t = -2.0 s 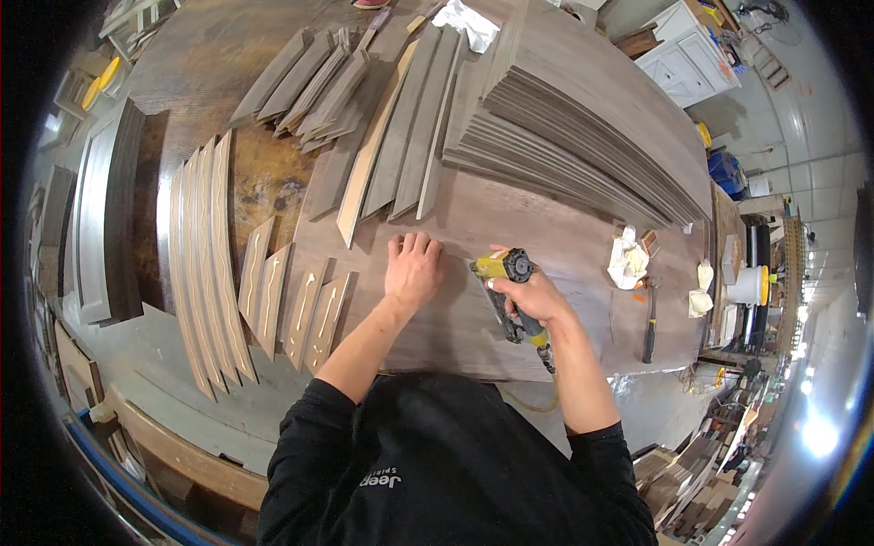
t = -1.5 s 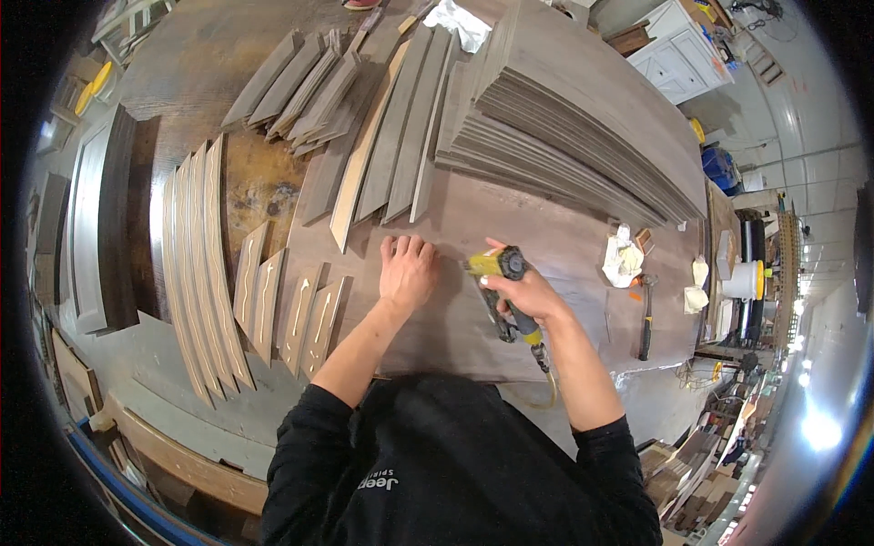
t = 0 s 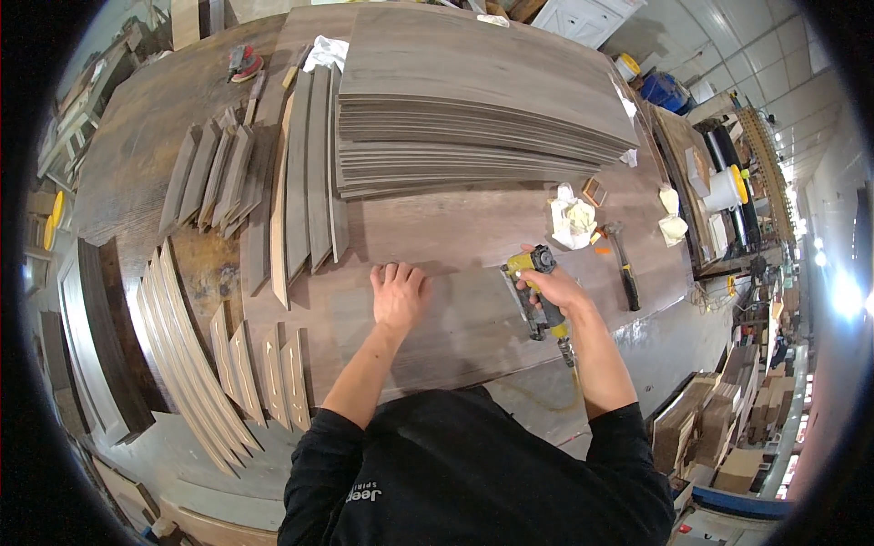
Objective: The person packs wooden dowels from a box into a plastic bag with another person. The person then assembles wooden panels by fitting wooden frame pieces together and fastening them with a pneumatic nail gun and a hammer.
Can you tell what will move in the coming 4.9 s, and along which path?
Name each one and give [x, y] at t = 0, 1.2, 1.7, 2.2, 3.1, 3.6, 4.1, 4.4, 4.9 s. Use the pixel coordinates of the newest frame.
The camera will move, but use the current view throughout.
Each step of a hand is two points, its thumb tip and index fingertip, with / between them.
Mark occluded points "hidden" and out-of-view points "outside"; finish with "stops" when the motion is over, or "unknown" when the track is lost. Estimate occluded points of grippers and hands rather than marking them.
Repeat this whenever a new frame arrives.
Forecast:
yellow and black pneumatic nail gun: [534, 287] [460, 410] [520, 392] [545, 386] [602, 354] [592, 318] [568, 318] [454, 335] [380, 326]
left hand: [426, 280]/[419, 274] [391, 404]/[393, 369] [450, 395]/[458, 363] [456, 388]/[463, 360] [370, 358]/[360, 338] [325, 350]/[319, 356] [362, 379]/[345, 379] [366, 382]/[352, 385] [360, 385]/[357, 386]
right hand: [524, 275]/[521, 251] [453, 428]/[448, 385] [509, 405]/[511, 367] [531, 397]/[537, 362] [592, 354]/[598, 327] [586, 315]/[582, 292] [565, 324]/[553, 288] [444, 349]/[424, 310] [360, 338]/[349, 307]

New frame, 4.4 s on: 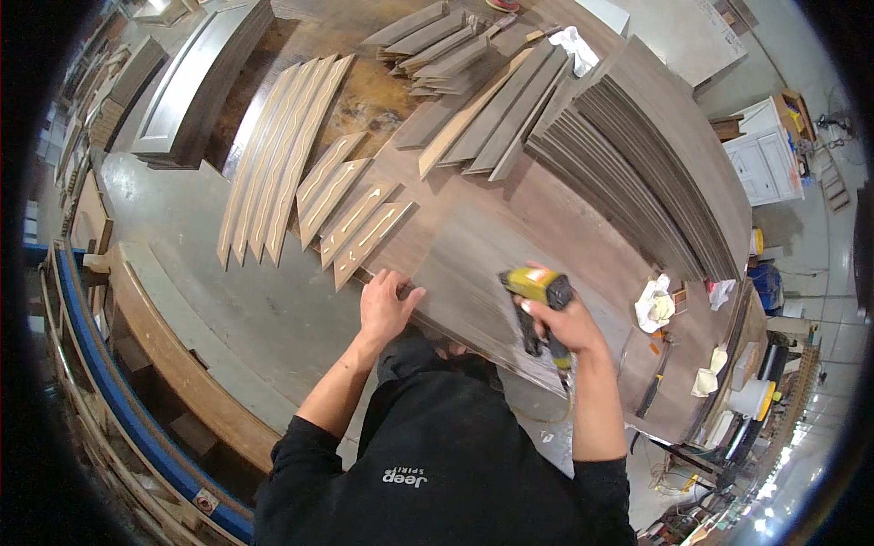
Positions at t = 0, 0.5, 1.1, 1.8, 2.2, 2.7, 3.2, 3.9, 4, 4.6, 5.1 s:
yellow and black pneumatic nail gun: [538, 303] [485, 251] [500, 224] [501, 223] [510, 221] [507, 220] [469, 309] [439, 310] [437, 309] [442, 326] [443, 321]
left hand: [420, 289]/[406, 282] [415, 286]/[410, 286] [416, 287]/[411, 286] [414, 286]/[409, 286] [415, 285]/[409, 285] [414, 285]/[408, 286] [404, 307]/[401, 297] [401, 309]/[400, 299] [397, 310]/[395, 299] stops
right hand: [525, 306]/[529, 267] [466, 245]/[470, 219] [484, 212]/[488, 192] [487, 211]/[491, 189] [494, 209]/[497, 191] [489, 201]/[490, 212] [461, 321]/[464, 273] [428, 324]/[428, 279] [428, 325]/[428, 279] [431, 342]/[434, 297] [433, 337]/[438, 290]

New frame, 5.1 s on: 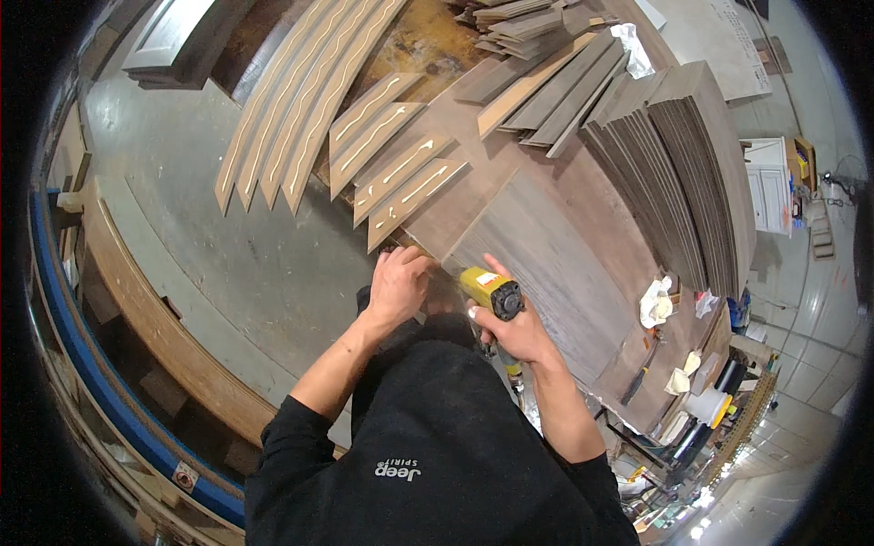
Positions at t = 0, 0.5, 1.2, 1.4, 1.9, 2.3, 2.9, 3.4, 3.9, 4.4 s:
yellow and black pneumatic nail gun: [492, 298] [526, 362] [597, 415] [598, 411] [625, 373] stops
gray-brown framed wooden door panel: [549, 272] [549, 272] [549, 272] [549, 272] [541, 285] [558, 290] [579, 330] [518, 334] [583, 325] [585, 309]
left hand: [421, 275]/[435, 261] [456, 255]/[451, 234] [440, 213]/[427, 214] [436, 205]/[423, 207] [469, 192]/[454, 185] [492, 176]/[479, 171] [496, 227]/[477, 226] [434, 269]/[421, 264] [506, 228]/[480, 194] [515, 220]/[512, 190]
right hand: [478, 313]/[485, 262] [510, 369]/[534, 331] [591, 411]/[605, 397] [594, 407]/[609, 393] [604, 328]/[624, 321] [629, 337]/[635, 332] [650, 388]/[645, 374] [586, 389]/[582, 378] [649, 390]/[650, 367] [653, 381]/[653, 363]

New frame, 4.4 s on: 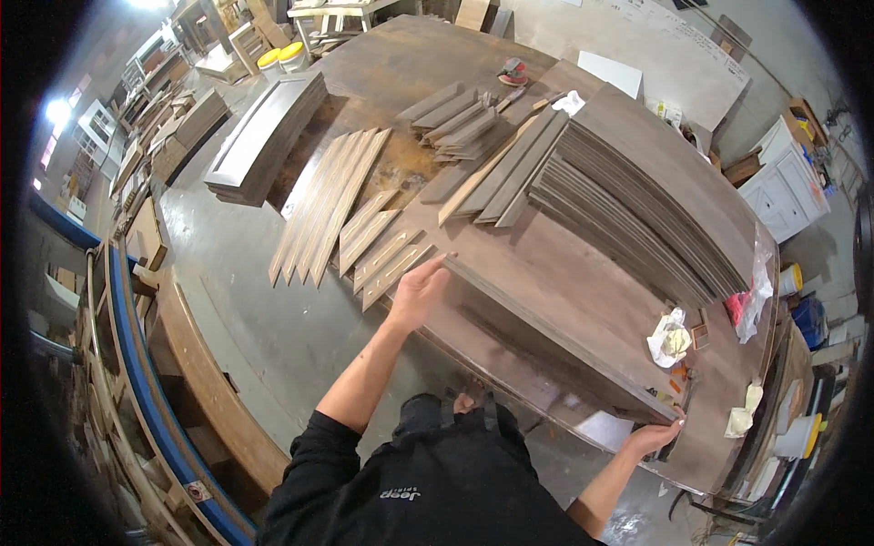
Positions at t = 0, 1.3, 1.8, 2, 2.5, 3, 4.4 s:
gray-brown framed wooden door panel: [553, 348] [530, 364] stops
hammer with black and yellow handle: [686, 399] [678, 412] [679, 422] [628, 387] [510, 276] [500, 291] [568, 274]
left hand: [448, 270]/[449, 252] [457, 275]/[453, 266] [459, 274]/[454, 265] [465, 278]/[461, 269] [472, 280]/[468, 269] [472, 282]/[468, 272] [478, 271]/[480, 259]
right hand: [681, 420]/[678, 402] [670, 431]/[680, 432] [675, 423]/[669, 417] [636, 376]/[630, 371] [502, 276]/[507, 284] [500, 282]/[508, 289] [624, 408]/[634, 415]

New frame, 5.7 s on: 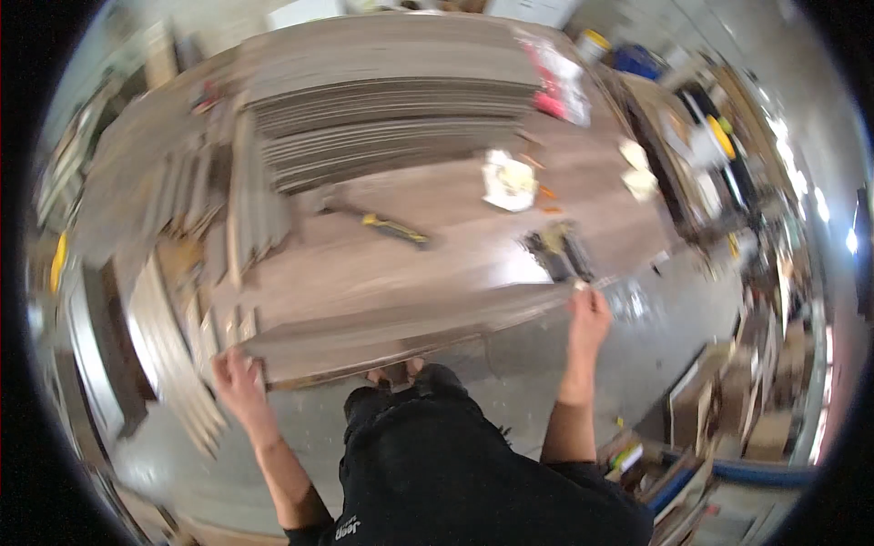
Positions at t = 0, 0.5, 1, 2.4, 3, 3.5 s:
gray-brown framed wooden door panel: [403, 336] [417, 312] [426, 314] [405, 316] [132, 375] [86, 368]
left hand: [230, 348]/[236, 351] [240, 334]/[247, 308] [250, 332]/[267, 333] [319, 356]/[308, 338] [163, 451]/[167, 428] [102, 414]/[101, 402]
right hand: [584, 286]/[578, 288] [544, 288]/[526, 275] [562, 288]/[548, 273] [564, 292]/[540, 281] [166, 311]/[173, 310] [269, 367]/[269, 357]

